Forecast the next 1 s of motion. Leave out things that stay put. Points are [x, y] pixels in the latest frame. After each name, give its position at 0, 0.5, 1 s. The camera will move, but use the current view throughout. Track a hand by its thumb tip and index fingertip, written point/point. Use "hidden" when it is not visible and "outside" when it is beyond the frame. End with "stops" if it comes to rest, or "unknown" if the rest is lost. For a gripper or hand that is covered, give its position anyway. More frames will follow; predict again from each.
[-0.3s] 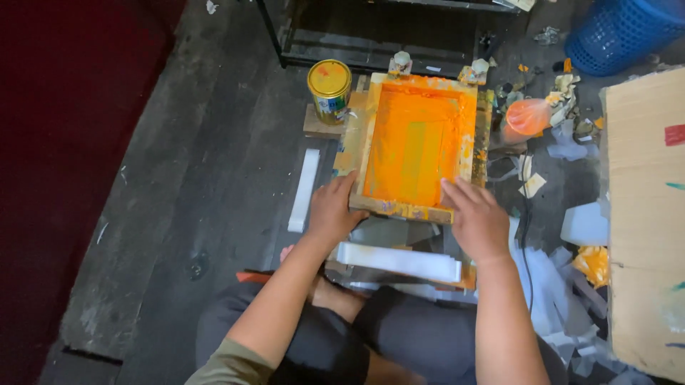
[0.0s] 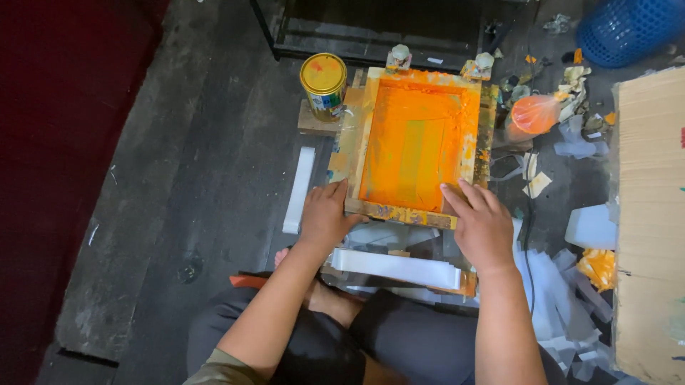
right hand: [463, 216]/[444, 191] [430, 230]/[435, 195] [434, 222]/[438, 198]

